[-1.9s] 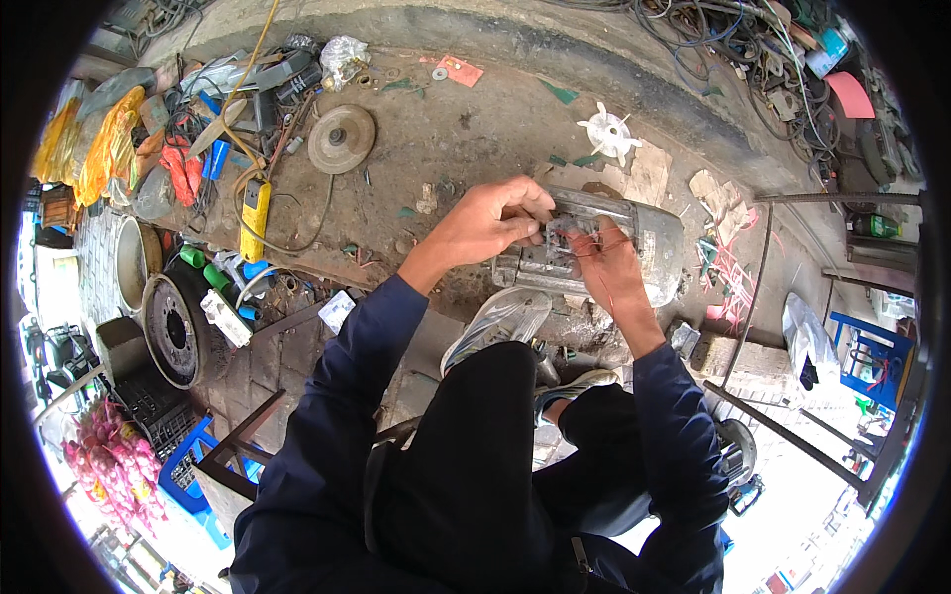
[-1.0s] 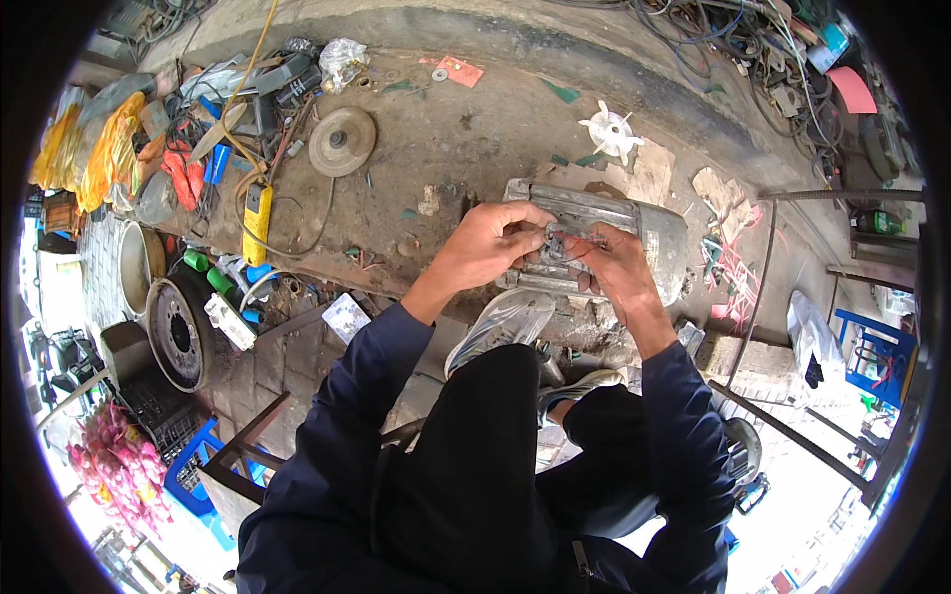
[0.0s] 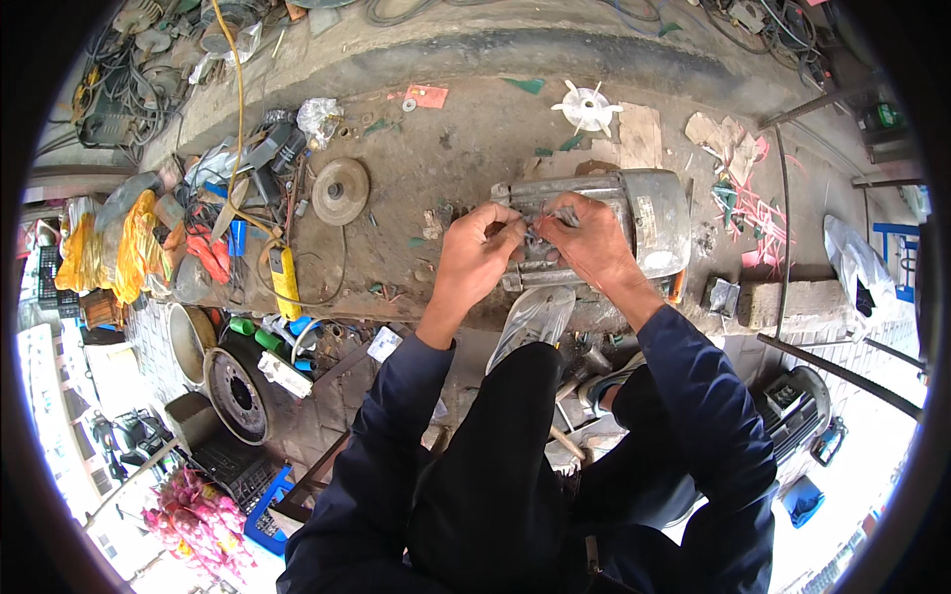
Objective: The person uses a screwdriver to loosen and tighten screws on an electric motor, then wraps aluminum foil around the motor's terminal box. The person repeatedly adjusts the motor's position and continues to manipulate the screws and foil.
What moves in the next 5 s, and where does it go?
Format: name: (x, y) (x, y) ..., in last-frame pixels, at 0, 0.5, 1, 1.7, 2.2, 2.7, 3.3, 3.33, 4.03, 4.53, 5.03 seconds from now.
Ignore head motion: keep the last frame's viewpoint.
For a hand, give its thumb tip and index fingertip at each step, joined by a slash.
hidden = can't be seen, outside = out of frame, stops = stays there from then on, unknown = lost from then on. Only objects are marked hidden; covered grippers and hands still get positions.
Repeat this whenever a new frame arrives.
thin red wires: (556, 233) (559, 231) (570, 243) (566, 235) (566, 234) (576, 243) (535, 164) (537, 162) (530, 156) (551, 169) (551, 169)
left hand: (520, 227)/(520, 225) (518, 235)/(519, 232) (517, 237)/(509, 217) (529, 251)/(532, 215) (529, 248)/(531, 217) (527, 249)/(533, 214) (535, 203)/(527, 198) (534, 201)/(526, 197) (525, 206)/(521, 201) (500, 222)/(498, 212) (500, 293)/(511, 293)
right hand: (539, 222)/(543, 218) (539, 229)/(541, 222) (566, 225)/(567, 207) (574, 225)/(575, 207) (570, 221)/(573, 205) (565, 259)/(562, 232) (543, 285)/(530, 273) (542, 286)/(528, 275) (582, 249)/(569, 225) (643, 209)/(634, 195) (665, 194)/(669, 169)

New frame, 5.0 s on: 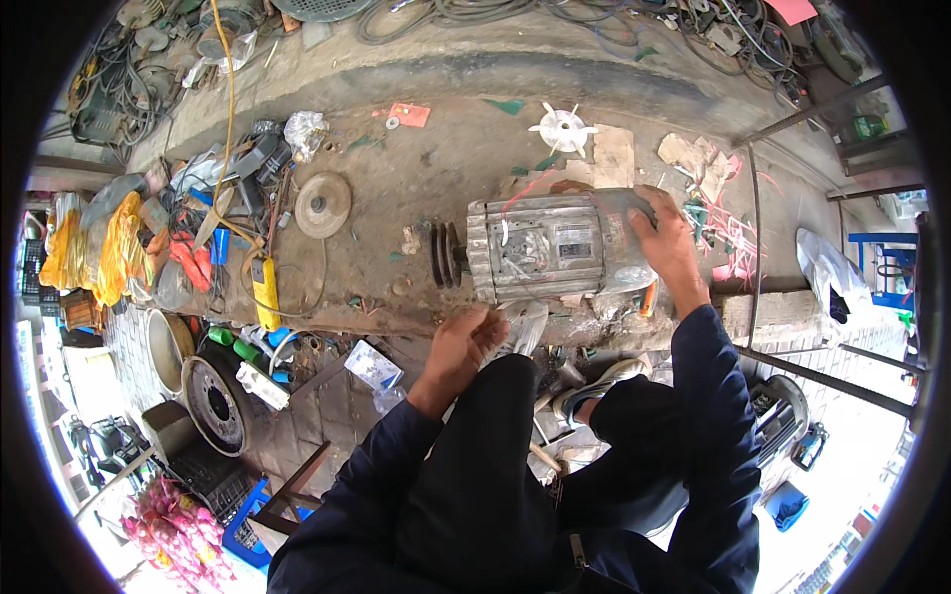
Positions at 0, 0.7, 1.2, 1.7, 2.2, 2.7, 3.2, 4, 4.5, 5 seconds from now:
grey electric motor: (556, 244) (547, 244) (526, 243) (500, 239) (495, 237) (508, 258) (510, 250) (519, 255) (509, 254) (509, 246)
left hand: (475, 306)/(486, 307) (480, 294)/(513, 282) (467, 262)/(478, 257) (414, 197)/(435, 209) (417, 206)/(455, 208) (501, 171)/(508, 171) (454, 239)/(441, 224) (425, 229)/(436, 212) (414, 251)/(427, 236) (418, 238)/(419, 223)
right hand: (636, 212)/(640, 188) (625, 196)/(619, 183) (596, 191)/(599, 190) (568, 251)/(580, 243) (534, 215)/(536, 211) (554, 276)/(527, 270) (619, 234)/(609, 232) (632, 229)/(632, 232) (617, 209)/(619, 212) (596, 258)/(602, 252)

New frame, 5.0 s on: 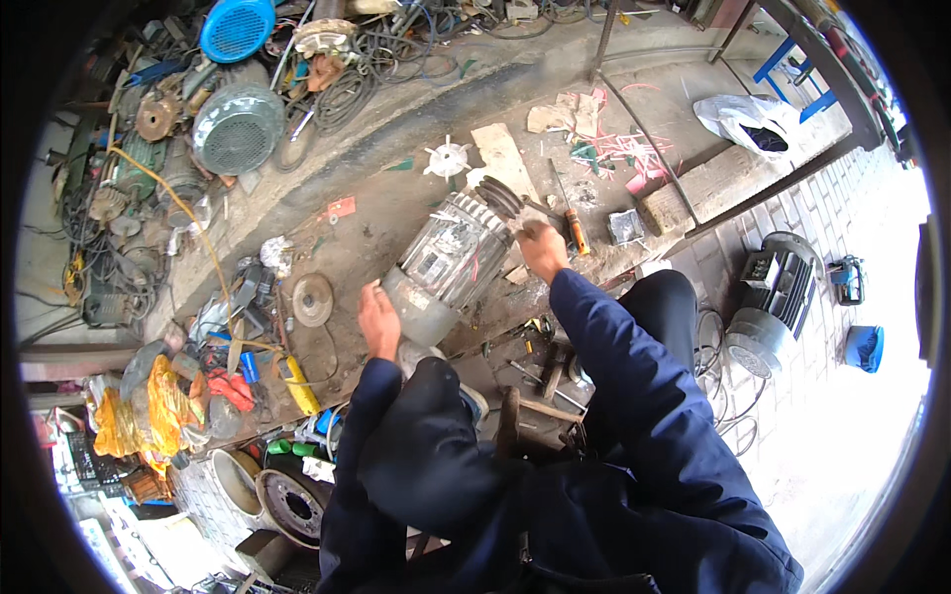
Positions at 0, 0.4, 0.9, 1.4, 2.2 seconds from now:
black power cable with white socket: hidden hidden (715, 416) (701, 412) (690, 406)
left hand: (381, 287)/(379, 278) (417, 300)/(388, 273) (374, 275)/(353, 254) (357, 272)/(340, 251) (358, 279)/(340, 255)
right hand: (517, 234)/(524, 228) (617, 262)/(604, 243) (692, 433)/(689, 427) (684, 416)/(687, 413) (670, 411)/(670, 414)

